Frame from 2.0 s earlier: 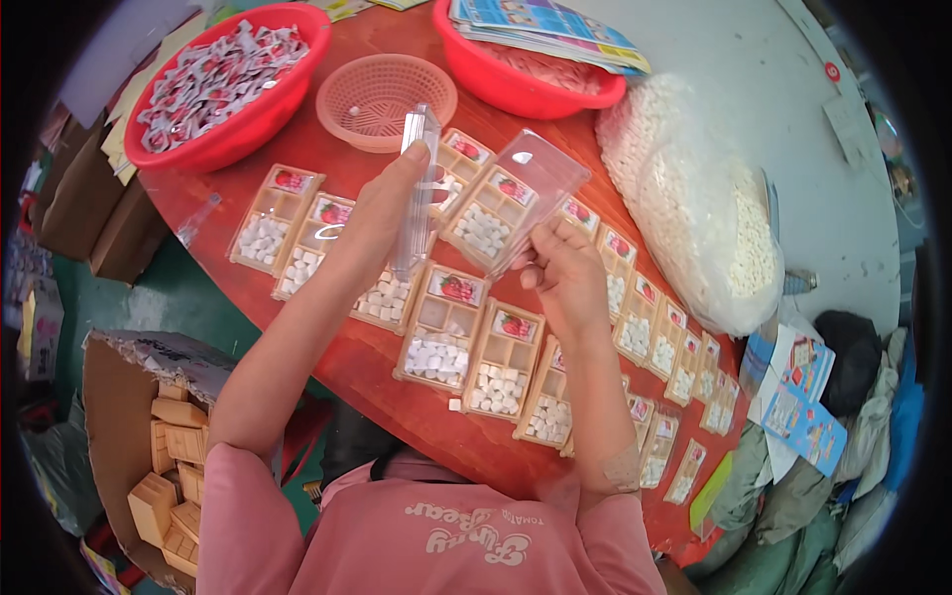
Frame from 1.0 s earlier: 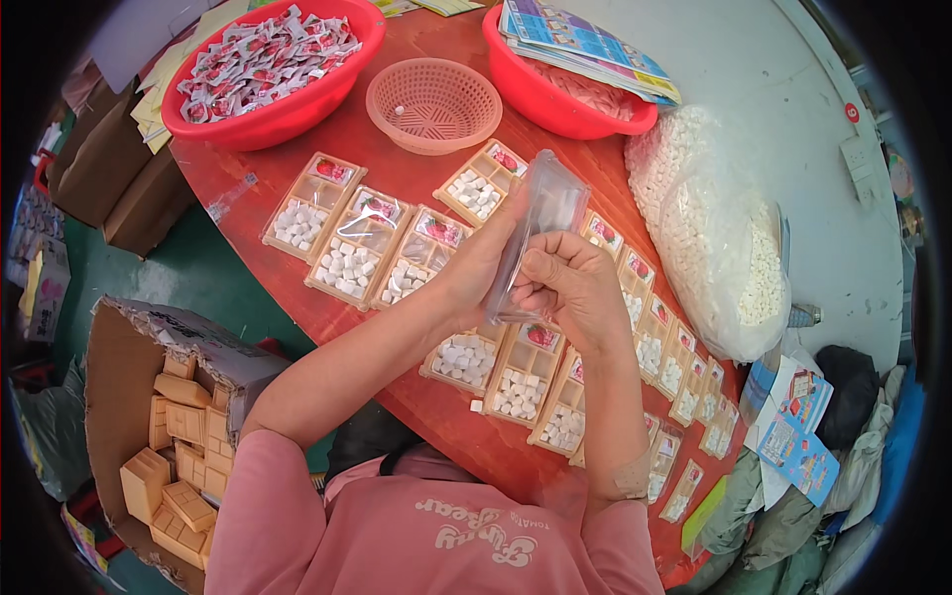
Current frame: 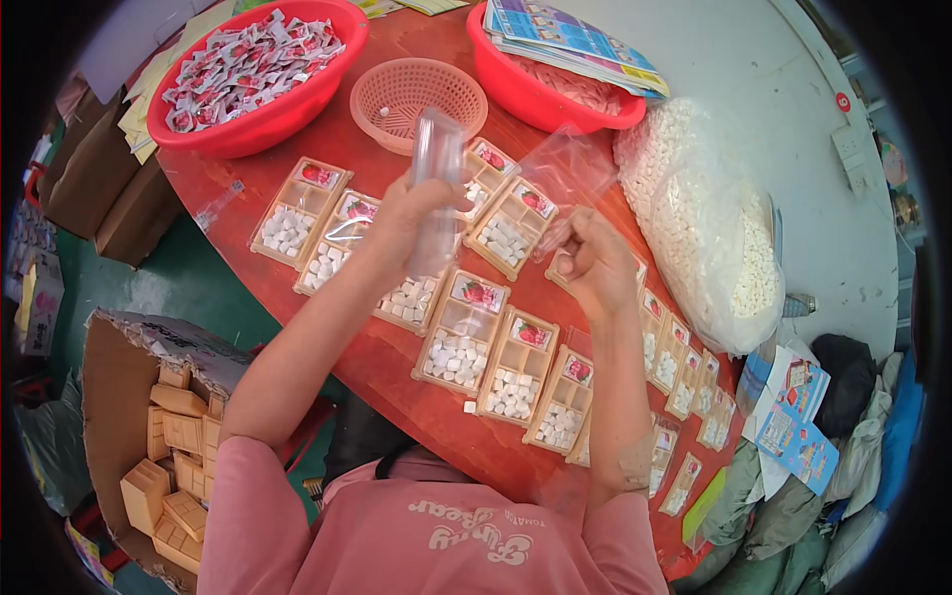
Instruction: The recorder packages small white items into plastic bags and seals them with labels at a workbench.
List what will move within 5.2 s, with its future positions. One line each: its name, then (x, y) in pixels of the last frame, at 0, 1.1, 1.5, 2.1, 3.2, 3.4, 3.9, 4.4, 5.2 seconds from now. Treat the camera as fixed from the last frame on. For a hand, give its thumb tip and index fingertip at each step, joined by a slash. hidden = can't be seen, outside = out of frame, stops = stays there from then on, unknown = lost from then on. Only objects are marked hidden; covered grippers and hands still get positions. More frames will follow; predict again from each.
stack of clear plastic lids: (433, 190) (450, 203) (470, 215) (439, 192) (441, 176) (394, 151) (390, 109) (421, 59) (407, 107)
clear plastic lid: (562, 186) (517, 221) (514, 242) stops
clear plastic lid: hidden hidden hidden (508, 173) (480, 188) (461, 187) (461, 182) (474, 187) (483, 185)
left hand: (452, 182)/(465, 176) (488, 193)/(486, 200) (445, 153)/(492, 187) (440, 143)/(455, 157) (477, 151)/(476, 162) (411, 118)/(422, 135) (400, 63)/(413, 83) (456, 41)/(429, 42) (453, 211)/(444, 203)
right hand: (583, 217)/(573, 220) (499, 248)/(509, 214) (512, 227)/(525, 221) (506, 199)/(494, 204) (469, 160)/(496, 140) (448, 190)/(469, 147) (450, 200)/(468, 151) (456, 209)/(466, 162) (478, 199)/(485, 154)

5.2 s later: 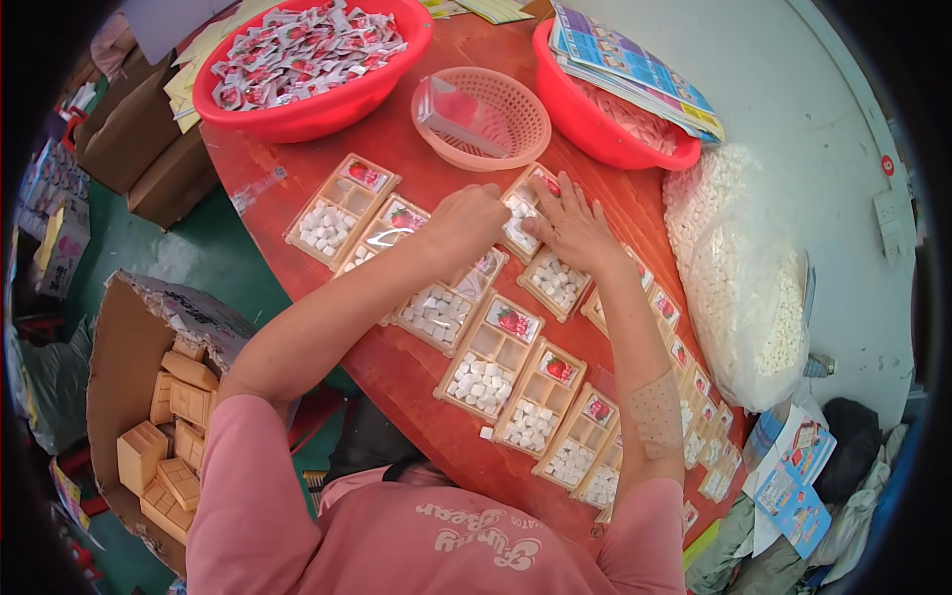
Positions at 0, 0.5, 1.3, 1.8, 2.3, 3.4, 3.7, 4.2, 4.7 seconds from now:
multicolored label sheet: hidden hidden hidden hidden (663, 64) (450, 262) (548, 356) (662, 384) (676, 404)
left hand: (497, 233)/(489, 224) (467, 286)/(468, 243) (191, 366)/(185, 361) (227, 350)/(221, 321) (404, 394)/(405, 363) (439, 215)/(531, 213) (334, 366)/(427, 360) (536, 380)/(547, 277) (525, 436)/(561, 405)
right hand: (524, 224)/(536, 179) (543, 220)/(557, 172) (429, 494)/(478, 399) unknown

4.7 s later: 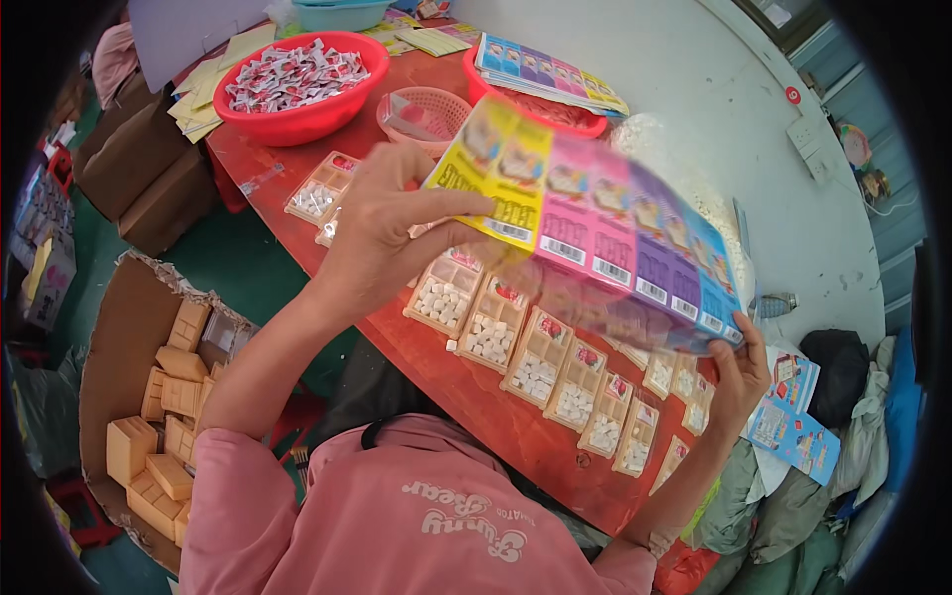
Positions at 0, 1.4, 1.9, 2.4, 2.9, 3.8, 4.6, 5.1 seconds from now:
multicolored label sheet: (588, 238) (508, 408) (537, 449) (540, 459) (542, 456) (544, 456) (541, 452) (555, 469)
blue label strip: hidden hidden hidden (488, 431) (489, 425) (492, 424) (486, 426) (625, 570)
left hand: (466, 238)/(480, 196) (435, 337)/(424, 326) (505, 361)/(508, 358) (529, 384)/(520, 389) (536, 372)/(528, 377) (537, 366)/(528, 374) (528, 362)/(522, 369) (515, 370)/(522, 364)
right hand: (717, 340)/(733, 311) (615, 426)/(617, 407) (631, 483)/(652, 476) (535, 402)/(551, 378) (539, 394)/(547, 380) (540, 394)/(551, 383) (537, 392)/(547, 374) outside/(671, 585)

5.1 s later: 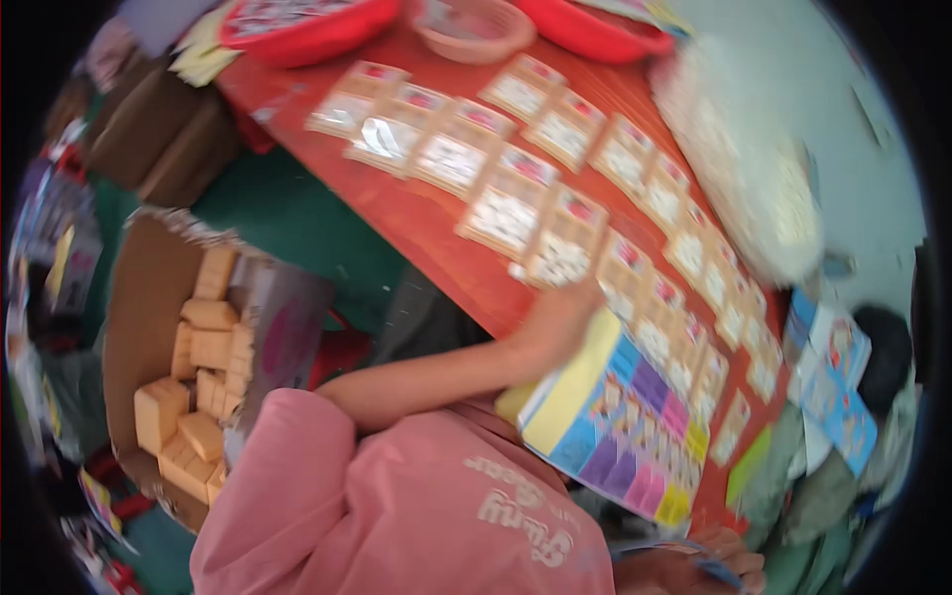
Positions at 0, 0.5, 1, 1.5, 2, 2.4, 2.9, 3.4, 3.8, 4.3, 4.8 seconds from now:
multicolored label sheet: (617, 424) (573, 406) stops
blue label strip: (687, 553) (567, 333) (401, 324) (425, 223) (386, 177) (388, 165) (386, 178) (379, 201) (360, 197) (334, 199) (332, 128)
tan tray of white pieces: (357, 100) (367, 95) (356, 131) (347, 158) (361, 189) (361, 189) (361, 189) (358, 217) (345, 216) (321, 221) (333, 147)
left hand: (582, 310)/(590, 303) (352, 100)/(356, 81) (345, 145)/(333, 136) (352, 173)/(308, 145) (287, 204)/(317, 192) (337, 173)/(330, 167) (338, 187)/(319, 188) (345, 208)/(346, 222) (326, 211)/(351, 209) (323, 215)/(360, 213) (310, 129)/(322, 135)
right hand: outside/(732, 577) (644, 333)/(674, 304) (387, 263)/(368, 230) (435, 174)/(434, 150) (430, 139)/(429, 132) (429, 150)/(439, 140) (418, 165)/(437, 145) (403, 189)/(416, 167) (378, 176)/(386, 180) (330, 196)/(346, 197) (382, 177)/(397, 177)

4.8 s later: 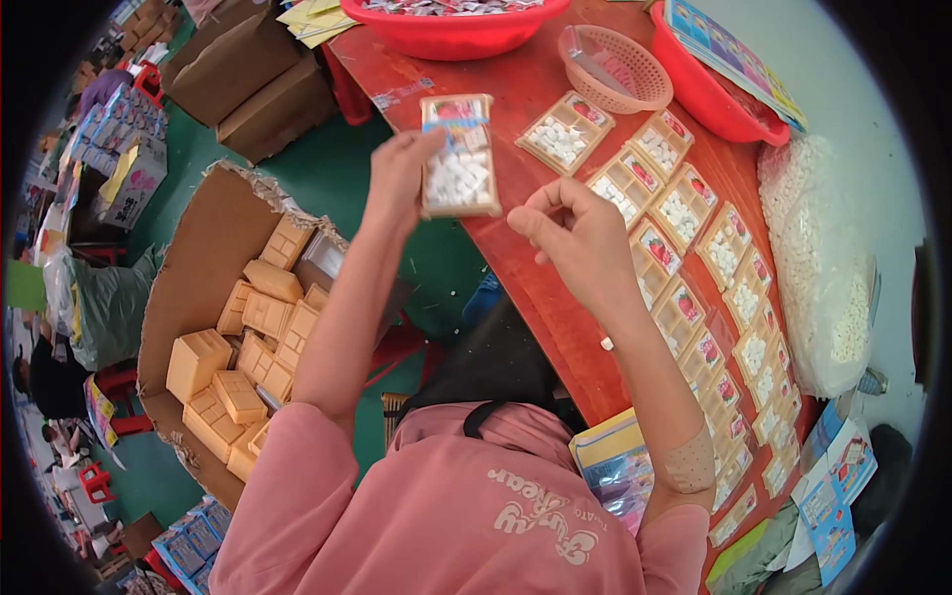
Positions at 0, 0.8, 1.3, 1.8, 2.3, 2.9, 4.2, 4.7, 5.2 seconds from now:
multicolored label sheet: (614, 469) (637, 476) (640, 478) (640, 500) (619, 465) stops
blue label strip: (460, 134) (491, 104) stops
tan tray of white pieces: (458, 156) (484, 120) stops
blue label strip: hidden (647, 451) (640, 456) outside (675, 481) (649, 401) (549, 234) (507, 261) (502, 259)
tan tray of white pieces: (565, 132) (565, 132) (565, 132) (565, 132) (565, 132) (569, 137) (532, 247) (489, 270) (490, 274)
left hand: (436, 128)/(445, 136) (688, 401)/(708, 383) (685, 401)/(685, 396) (673, 410)/(682, 402) (594, 237)/(618, 221) (582, 143)/(561, 126) (499, 227)/(487, 213) (460, 242)/(457, 248) (455, 243)/(477, 248)
right hand: (516, 215)/(530, 219) (695, 443)/(704, 433) (679, 430)/(692, 417) outside (753, 468)/(777, 463) (712, 372)/(740, 358) (592, 229)/(620, 208) (537, 259)/(556, 236) (536, 251)/(549, 237)

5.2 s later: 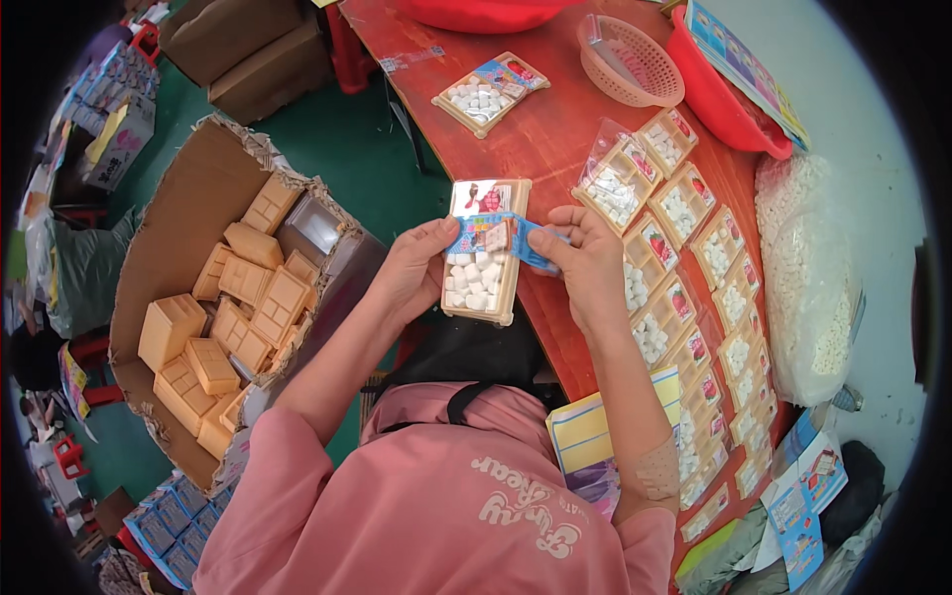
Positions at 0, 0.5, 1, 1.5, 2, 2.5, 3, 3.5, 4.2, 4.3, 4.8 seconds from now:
multicolored label sheet: (595, 449) (595, 449) (595, 449) (595, 449) (607, 448) (605, 459) (615, 490) (608, 424) stops
blue label strip: (498, 237) (463, 224) (477, 125) (499, 80) stops
tan tray of white pieces: (485, 250) (458, 242) (474, 144) (489, 90) stops
purple label strip: hidden hidden hidden hidden (621, 452) (612, 453) (663, 588) (699, 491) (685, 433) (671, 407) (572, 246)
tan tray of white pieces: (619, 180) (619, 180) (619, 180) (619, 180) (619, 180) (619, 180) (619, 180) (627, 186) (580, 186) (552, 209) (542, 251)
left hand: (452, 215)/(473, 223) (456, 216)/(498, 230) (450, 110)/(454, 118) (485, 57)/(472, 59) (659, 378)/(687, 359) (657, 405)/(660, 399) (653, 413)/(656, 406) (636, 191)/(639, 168) (594, 220)/(585, 175) (574, 240)/(556, 197) (491, 198)/(518, 207)
right hand: (535, 230)/(548, 218) (486, 227)/(495, 226) (530, 208)/(546, 205) (583, 332)/(589, 328) (677, 456)/(684, 450) (656, 436)/(668, 425) outside (755, 501)/(757, 505) (767, 417)/(781, 417) (755, 382)/(776, 376) (646, 219)/(658, 214)

